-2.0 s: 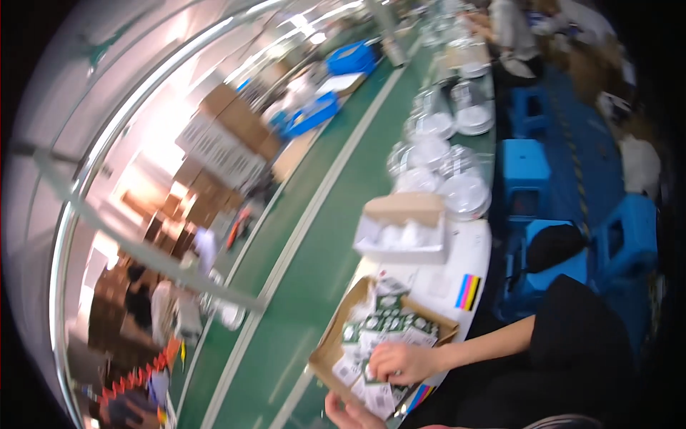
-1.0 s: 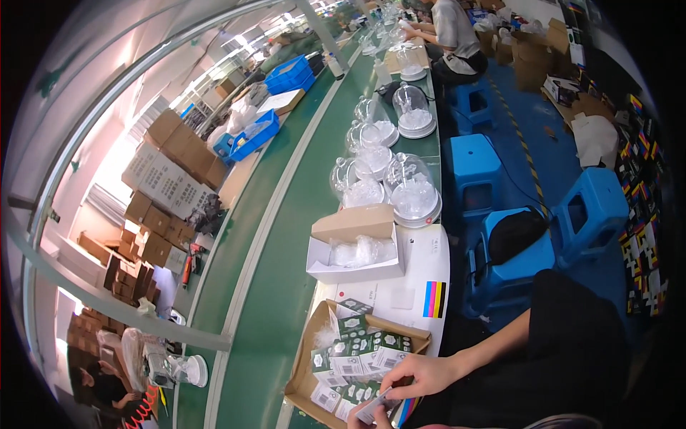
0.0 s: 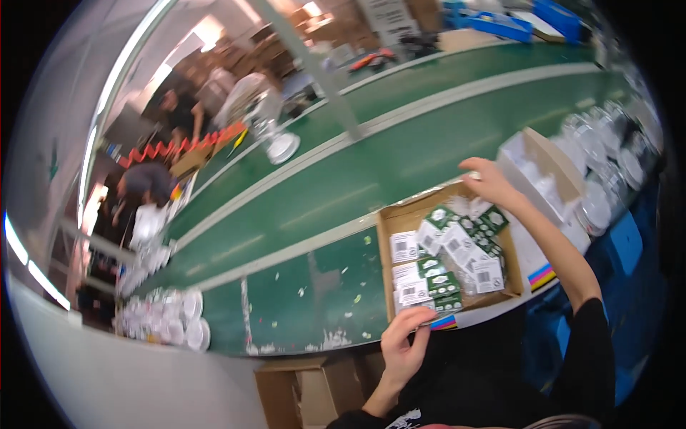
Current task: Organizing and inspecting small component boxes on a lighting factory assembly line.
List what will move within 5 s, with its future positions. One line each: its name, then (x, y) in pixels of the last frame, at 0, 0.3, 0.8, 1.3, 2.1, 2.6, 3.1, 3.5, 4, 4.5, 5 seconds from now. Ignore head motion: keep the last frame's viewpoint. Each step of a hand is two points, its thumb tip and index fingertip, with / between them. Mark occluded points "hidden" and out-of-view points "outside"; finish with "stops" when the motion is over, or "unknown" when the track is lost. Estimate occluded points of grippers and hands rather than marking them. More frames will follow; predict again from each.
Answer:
green and white folded hang tag: (427, 323) (441, 330) (474, 333) (475, 341) (484, 350) (468, 346) (443, 336) (445, 340) (447, 338) (448, 342) (454, 340)
thin clear plastic tag fastener: hidden hidden (509, 293) (513, 296) (509, 295) (485, 312) (452, 326) (447, 332) (448, 328) hidden hidden
left hand: (426, 322)/(431, 313) (436, 319)/(448, 312) (490, 314)/(490, 293) (494, 311)/(495, 307) (508, 324)/(507, 326) (485, 320)/(484, 319) (442, 291)/(453, 288) (443, 293)/(453, 293) (446, 294)/(455, 293) (445, 294)/(451, 293) (457, 289)/(465, 286)
right hand: (465, 177)/(464, 168) (473, 172)/(471, 167) (515, 291)/(522, 284) (524, 270)/(526, 266) (523, 271)/(521, 264) (490, 311)/(490, 307) (464, 326)/(462, 320) (454, 333)/(456, 328) (453, 332)/(457, 325) (448, 332)/(450, 327) (458, 331)/(461, 323)

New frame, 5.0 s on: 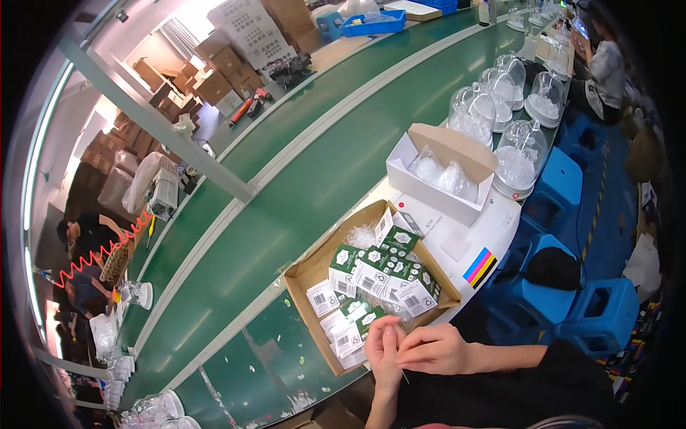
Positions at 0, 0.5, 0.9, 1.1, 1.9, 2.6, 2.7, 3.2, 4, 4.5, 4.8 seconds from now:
green and white folded hang tag: (404, 373) (402, 372) (421, 334) (435, 332) (439, 336) (419, 358) (411, 360) hidden hidden hidden hidden
thin clear plastic tag fastener: hidden hidden (416, 318) (419, 315) (430, 316) hidden hidden hidden hidden hidden hidden
left hand: (387, 326)/(395, 319) (387, 324)/(398, 318) (411, 329)/(407, 319) (423, 328)/(420, 317) (425, 325)/(425, 318) (396, 337)/(400, 335) (390, 337)/(389, 333) (386, 328)/(390, 323) (390, 328)/(389, 318) (392, 333)/(380, 316) (399, 330)/(387, 313)
right hand: (402, 367)/(400, 361) (396, 363)/(391, 358) (420, 319)/(415, 312) (422, 315)/(417, 309) (437, 316)/(433, 317) (415, 342)/(407, 332) (412, 345)/(404, 336) (415, 338)/(408, 331) (410, 336)/(411, 327) stops

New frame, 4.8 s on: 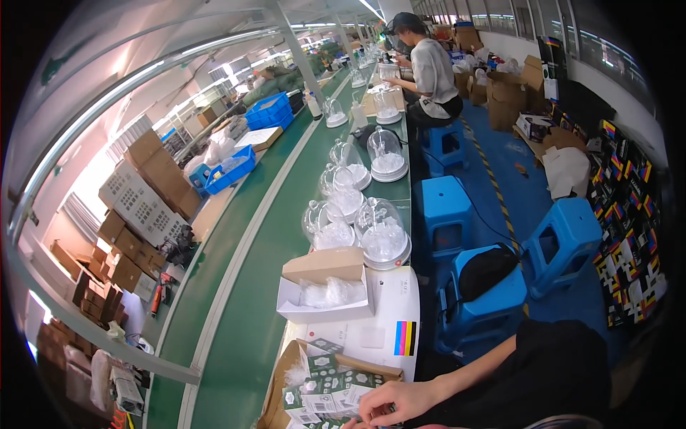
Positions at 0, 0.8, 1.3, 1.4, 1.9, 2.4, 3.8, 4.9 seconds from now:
green and white folded hang tag: hidden hidden hidden hidden hidden hidden (358, 407) (363, 379)
left hand: (374, 421)/(355, 416) (372, 428)/(356, 423) (371, 428)/(356, 423) (365, 421)/(351, 415) (345, 410)/(330, 403) (344, 416)/(328, 409) outside outside
right hand: (374, 427)/(370, 421) (383, 428)/(376, 425) outside/(377, 426) outside/(379, 423) (379, 425)/(380, 420) (381, 425)/(381, 416) (351, 396)/(349, 397) (351, 388)/(334, 383)

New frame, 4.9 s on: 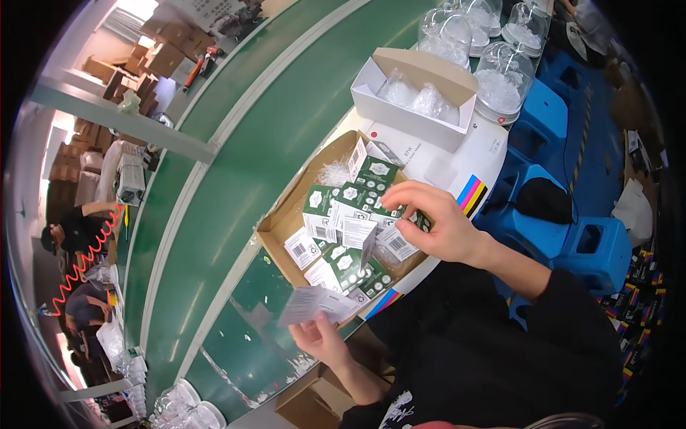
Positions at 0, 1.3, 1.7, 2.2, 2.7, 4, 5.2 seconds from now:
green and white folded hang tag: (416, 218) (350, 170) (358, 178) (371, 189) (371, 189) hidden hidden
green and white folded hang tag: (318, 306) (329, 308) (345, 289) (375, 294) (392, 324) (370, 289) (386, 279)
thin clear plastic tag fastener: hidden hidden (322, 205) (410, 236) (408, 237) hidden hidden
left hand: (316, 314)/(299, 303) (316, 316)/(305, 300) (327, 312)/(322, 288) (367, 295)/(369, 283) (394, 296)/(395, 287) (346, 268)/(349, 264) (385, 276)/(387, 275)
right hand: (403, 222)/(388, 205) (322, 151)/(306, 147) (351, 200)/(330, 198) (417, 235)/(422, 225) (414, 249)/(418, 231) (389, 319)/(378, 307) (403, 257)/(402, 248)

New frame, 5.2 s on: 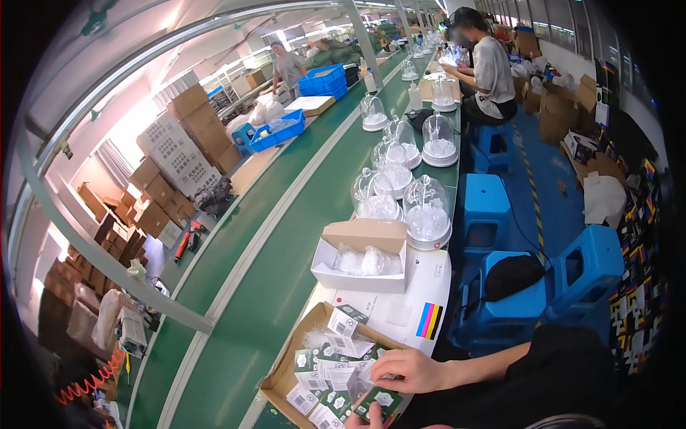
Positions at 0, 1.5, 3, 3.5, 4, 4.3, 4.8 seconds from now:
green and white folded hang tag: (378, 405) (376, 406) (389, 414) (399, 411) (373, 409) (370, 394) (372, 403)
left hand: (376, 403)/(379, 403) (370, 403)/(369, 402) (377, 403)/(378, 397) (375, 399)/(376, 395) (359, 416)/(350, 408) (370, 412)/(368, 409) (368, 412)/(373, 411)
right hand: (380, 385)/(376, 379) (379, 388)/(376, 385) (385, 404)/(378, 404) (389, 398)/(381, 395) (393, 425)/(382, 420) (393, 420)/(384, 415) (393, 420)/(385, 418)

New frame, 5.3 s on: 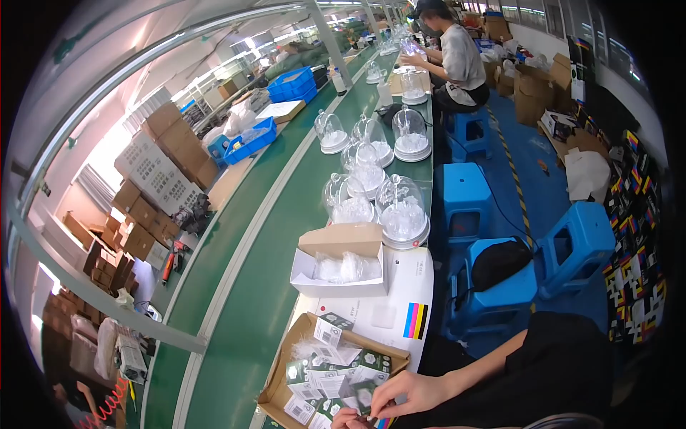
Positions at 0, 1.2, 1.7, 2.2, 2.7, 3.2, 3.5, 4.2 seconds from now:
green and white folded hang tag: (366, 396) (368, 396) (372, 394) (383, 385) (389, 389) (379, 390) (357, 357) (332, 352)
thin clear plastic tag fastener: hidden (383, 405) (388, 405) (389, 403) (393, 401) (384, 371) (350, 343) hidden
left hand: (357, 418)/(360, 415) (382, 408)/(378, 406) (388, 406)/(383, 403) (389, 403)/(383, 402) (396, 403)/(390, 403) (349, 421)/(328, 415) (352, 426)/(346, 421) outside/(350, 428)
right hand: (384, 416)/(375, 415) (391, 403)/(383, 402) (394, 402)/(386, 399) (395, 399)/(392, 396) (402, 397)/(397, 395) (386, 365)/(384, 365) (355, 339)/(352, 339) (374, 343)/(366, 341)

